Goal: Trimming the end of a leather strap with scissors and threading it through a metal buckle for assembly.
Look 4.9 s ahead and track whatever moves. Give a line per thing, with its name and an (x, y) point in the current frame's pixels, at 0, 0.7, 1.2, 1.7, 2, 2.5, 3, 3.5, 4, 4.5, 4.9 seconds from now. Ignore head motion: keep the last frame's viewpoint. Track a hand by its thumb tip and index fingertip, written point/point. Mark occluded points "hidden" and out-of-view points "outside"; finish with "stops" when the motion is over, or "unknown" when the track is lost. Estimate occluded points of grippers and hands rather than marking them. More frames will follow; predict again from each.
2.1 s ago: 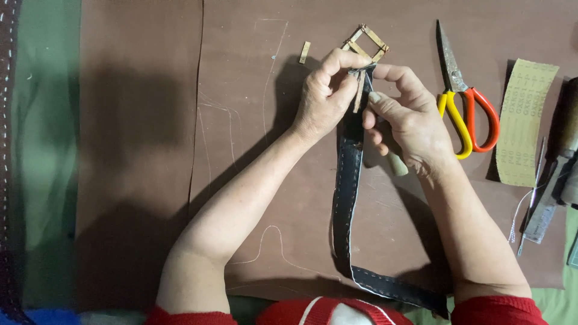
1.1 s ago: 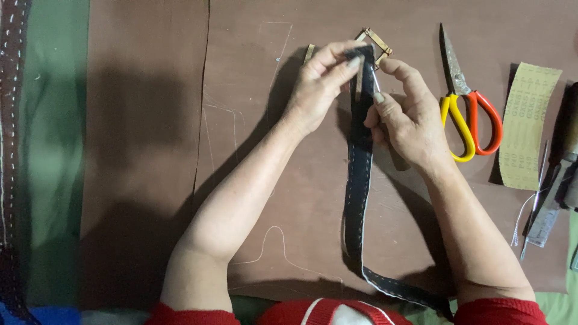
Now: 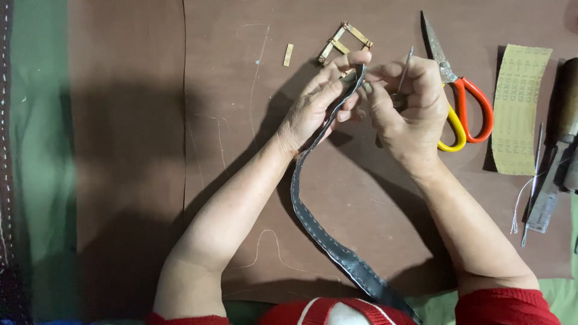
awl with pale wooden handle: (398, 95) (392, 96) (392, 90) (387, 97) (391, 93) (390, 91) (389, 92) (388, 91) (387, 93) (378, 97) (383, 93)
left hand: (349, 76)/(368, 57) (350, 81)/(359, 68) (346, 74)/(354, 63) (350, 81)/(357, 70) (350, 80)/(354, 67) (347, 77)/(361, 86) (348, 77)/(355, 68) (343, 78)/(355, 75) (338, 74)/(347, 76) (344, 77)/(351, 70) (342, 76)/(346, 68)
right hand: (373, 85)/(393, 76) (375, 88)/(392, 82) (363, 76)/(385, 74) (375, 87)/(387, 88) (377, 88)/(390, 86) (365, 77)/(385, 83) (371, 91)/(388, 91) (361, 81)/(387, 90) (358, 78)/(379, 83) (375, 98)/(377, 89) (355, 80)/(359, 84)

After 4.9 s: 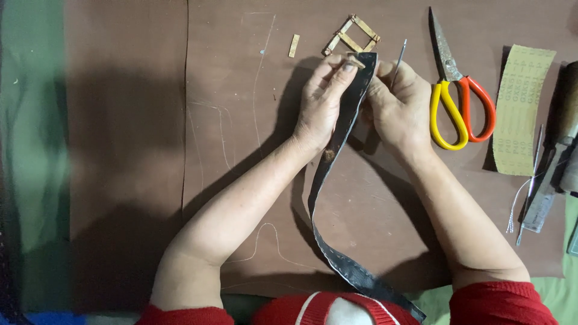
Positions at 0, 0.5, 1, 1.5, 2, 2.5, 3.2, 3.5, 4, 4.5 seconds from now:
black stitched leather strap: (313, 197) (319, 193) (332, 192) (333, 191) (328, 190) (328, 193) (324, 216) (329, 222) (334, 223) (351, 190)
awl with pale wooden handle: (391, 88) (403, 87) (407, 76) (408, 72) (390, 83) (380, 88) (388, 114) (386, 120) hidden hidden
left hand: (350, 69)/(353, 61) (346, 61)/(349, 56) (373, 81)/(366, 49) (375, 81)/(366, 79) (351, 60)/(353, 60) (344, 65)/(344, 67) (368, 81)/(364, 79) (358, 81)/(356, 82) (353, 83)/(353, 81) (348, 33)/(329, 23)
right hand: (363, 74)/(366, 78) (377, 68)/(389, 53) (380, 56)/(387, 57) (381, 54)/(395, 49) (362, 69)/(360, 61) (352, 77)/(360, 88) (360, 102)/(361, 110) (358, 107)/(356, 114) (369, 94)/(363, 79) (381, 76)/(380, 69)

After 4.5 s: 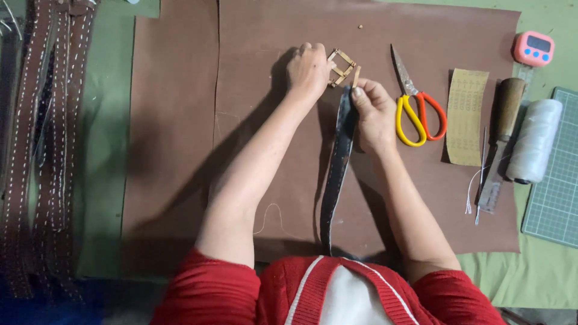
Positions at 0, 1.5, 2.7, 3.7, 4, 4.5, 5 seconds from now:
black stitched leather strap: (336, 176) (323, 180) (308, 189) (312, 191) (311, 191) (315, 190) (320, 162)
tan buckle frame: (340, 68) (334, 71) (332, 82) (336, 93) (337, 94) (340, 90) (304, 35)
left hand: (334, 63)/(320, 55) (322, 68)/(316, 70) (319, 94)/(314, 87) (329, 98)/(330, 98) (333, 97)/(333, 97) (341, 94)/(341, 88) (304, 45)/(308, 46)
right hand: (353, 90)/(352, 86) (344, 97)/(341, 96) (336, 110)/(340, 105) (333, 112)/(336, 108) (333, 111)/(336, 109) (337, 111)/(340, 110) (299, 177)/(303, 149)

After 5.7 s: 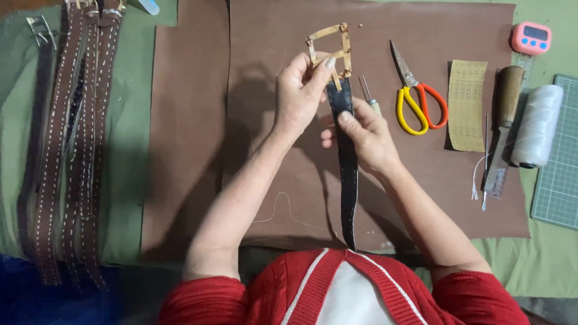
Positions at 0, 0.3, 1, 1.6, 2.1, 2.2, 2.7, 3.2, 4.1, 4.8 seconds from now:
tan buckle frame: (330, 53) (330, 51) (331, 53) (345, 68) (340, 73) (339, 73) (327, 67) (328, 71) stops
left hand: (330, 60)/(332, 64) (331, 59)/(332, 63) (319, 54)/(331, 50) (330, 73)/(331, 53) (326, 81)/(327, 58) (328, 76)/(329, 56) (315, 73)/(318, 58) (317, 79)/(318, 64) (313, 77)/(319, 68) (337, 83)/(329, 67)
right hand: (340, 115)/(333, 103) (341, 97)/(334, 83) (344, 100)/(342, 105) (341, 96)/(349, 112) (338, 99)/(341, 110) (334, 97)/(335, 107) (331, 106)/(340, 114) (333, 99)/(342, 110) (328, 96)/(329, 110) (333, 98)/(332, 95)

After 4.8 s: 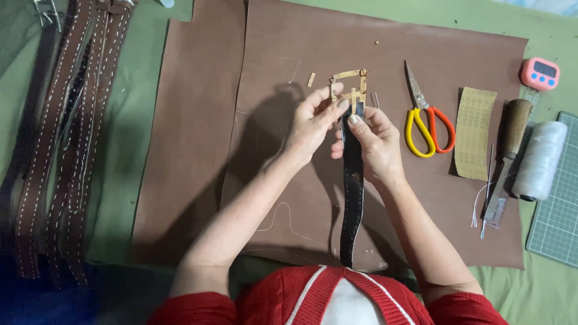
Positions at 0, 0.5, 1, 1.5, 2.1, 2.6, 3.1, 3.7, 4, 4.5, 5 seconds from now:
black stitched leather strap: (353, 185) (348, 183) (353, 172) (352, 169) (344, 169) (346, 157) (348, 148) (352, 146) (356, 147) (361, 146) (360, 145)
tan buckle frame: (349, 91) (342, 98) (349, 82) (347, 87) (343, 83) (338, 65) (336, 51) (352, 32) (356, 31) (368, 45) (372, 48)
left hand: (358, 102)/(350, 84) (347, 106)/(344, 99) (353, 91)/(351, 91) (352, 95)/(347, 89) (343, 87)/(339, 78) (337, 63)/(336, 62) (324, 45)/(333, 45) (340, 39)/(349, 28) (342, 36)/(354, 29) (357, 37)/(365, 40) (366, 46)/(366, 42)
right hand: (350, 115)/(348, 112) (342, 117)/(341, 119) (351, 102)/(350, 103) (348, 104)/(348, 105) (349, 106)/(356, 98) (352, 90)/(350, 88) (348, 84)/(350, 93) (361, 84)/(367, 92) (361, 82)/(370, 93) (369, 78)/(367, 89) (366, 79)/(366, 88)

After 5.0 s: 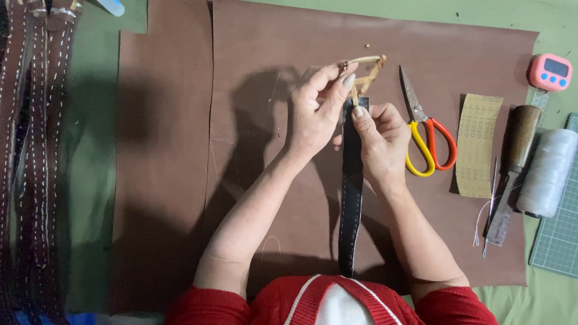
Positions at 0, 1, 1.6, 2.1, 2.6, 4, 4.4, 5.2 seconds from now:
tan buckle frame: (361, 78) (356, 80) (351, 81) (359, 86) (363, 86) (349, 82) (342, 85) (342, 82)
left hand: (353, 77)/(353, 69) (345, 77)/(341, 45) (340, 73)/(340, 70) (348, 83)/(354, 73) (355, 85)/(352, 63) (344, 72)/(356, 74) (333, 69)/(346, 59) (346, 77)/(351, 66)
right hand: (356, 109)/(356, 118) (353, 106)/(362, 114) (353, 108)/(360, 109) (354, 110)/(372, 96) (358, 108)/(366, 94) (348, 108)/(357, 93) (343, 112)/(351, 96) (343, 112)/(351, 96)

